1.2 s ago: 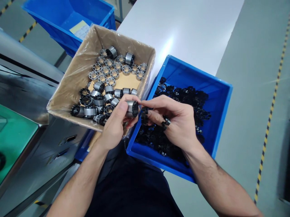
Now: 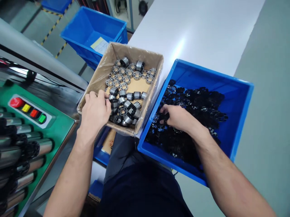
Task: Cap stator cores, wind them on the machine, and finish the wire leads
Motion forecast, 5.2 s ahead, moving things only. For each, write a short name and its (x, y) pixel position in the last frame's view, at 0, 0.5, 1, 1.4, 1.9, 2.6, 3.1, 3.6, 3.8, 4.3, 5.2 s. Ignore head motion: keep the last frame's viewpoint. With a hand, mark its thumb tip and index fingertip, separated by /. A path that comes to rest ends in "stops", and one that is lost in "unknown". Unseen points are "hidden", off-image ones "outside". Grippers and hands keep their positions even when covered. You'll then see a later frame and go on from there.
black plastic end cap: (165, 117) (168, 115) (175, 111) (176, 117) (166, 123) (170, 122) (179, 123) (166, 127) (165, 124) (164, 129) (175, 126)
steel stator core: hidden hidden (129, 86) (141, 113) (143, 112) (145, 115) (131, 113) hidden hidden hidden hidden
steel stator core: hidden hidden (132, 98) hidden hidden hidden (137, 113) (140, 110) (140, 111) (140, 115) (134, 105)
black plastic end cap: hidden hidden (167, 101) (157, 109) (149, 112) (150, 114) hidden hidden hidden hidden hidden
black plastic end cap: hidden hidden hidden hidden hidden hidden (154, 112) (145, 110) (145, 110) (146, 116) (139, 105)
left hand: (109, 99)/(108, 97) (124, 85)/(127, 84) (132, 84)/(133, 85) (161, 116)/(151, 113) (141, 103)/(150, 103) (143, 105)/(156, 103) (147, 107)/(147, 102) (138, 99)/(147, 101) (140, 99)/(149, 103) (142, 110)/(152, 106) (127, 89)/(144, 104)
right hand: (162, 120)/(159, 112) (159, 131)/(157, 126) (161, 109)/(165, 104) (153, 115)/(158, 103) (145, 115)/(153, 108) (146, 115)/(152, 109) (149, 124)/(164, 114) (139, 122)/(146, 116) (139, 123)/(146, 108) (139, 129)/(147, 117) (144, 129)/(151, 109)

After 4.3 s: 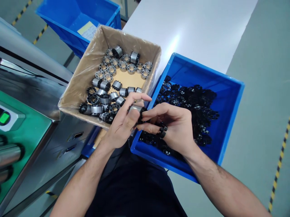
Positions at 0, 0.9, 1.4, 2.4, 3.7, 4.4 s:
black plastic end cap: (163, 131) (175, 128) (165, 123) (163, 109) (141, 108) hidden
steel stator core: (135, 113) (128, 102) (135, 107) (130, 108) (135, 108) hidden
black plastic end cap: (142, 115) (134, 102) hidden hidden hidden hidden
black plastic end cap: hidden (152, 112) (142, 107) hidden hidden hidden
left hand: (138, 108)/(149, 103) (120, 82)/(139, 101) (135, 95)/(143, 94) (134, 89)/(134, 99) (133, 92)/(144, 100) (132, 107)/(125, 97)
right hand: (133, 130)/(143, 117) (140, 131)/(148, 107) (138, 121)/(143, 100) (150, 103)/(150, 97) (138, 123)/(143, 107) (134, 85)/(129, 79)

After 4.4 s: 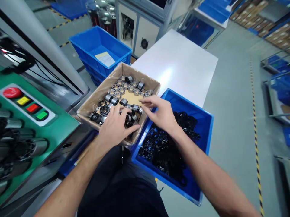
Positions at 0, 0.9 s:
left hand: (137, 122)/(131, 113) (130, 113)/(130, 113)
right hand: (141, 105)/(137, 100) (127, 88)/(126, 82)

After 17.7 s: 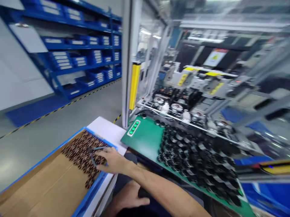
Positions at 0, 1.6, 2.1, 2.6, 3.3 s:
copper-wound stator: (159, 100) (158, 101) (149, 123) (142, 122) hidden
copper-wound stator: (177, 107) (177, 106) (177, 106) (150, 124) hidden
copper-wound stator: (224, 127) (224, 127) (224, 127) (224, 127) (222, 115)
left hand: outside/(155, 192) (163, 102)/(160, 99) (150, 124)/(146, 124) (139, 127)/(141, 124) (196, 116)/(197, 110)
right hand: (99, 168)/(95, 155) (174, 113)/(175, 112) (176, 110)/(178, 110) (149, 128)/(149, 125) (221, 117)/(222, 114)

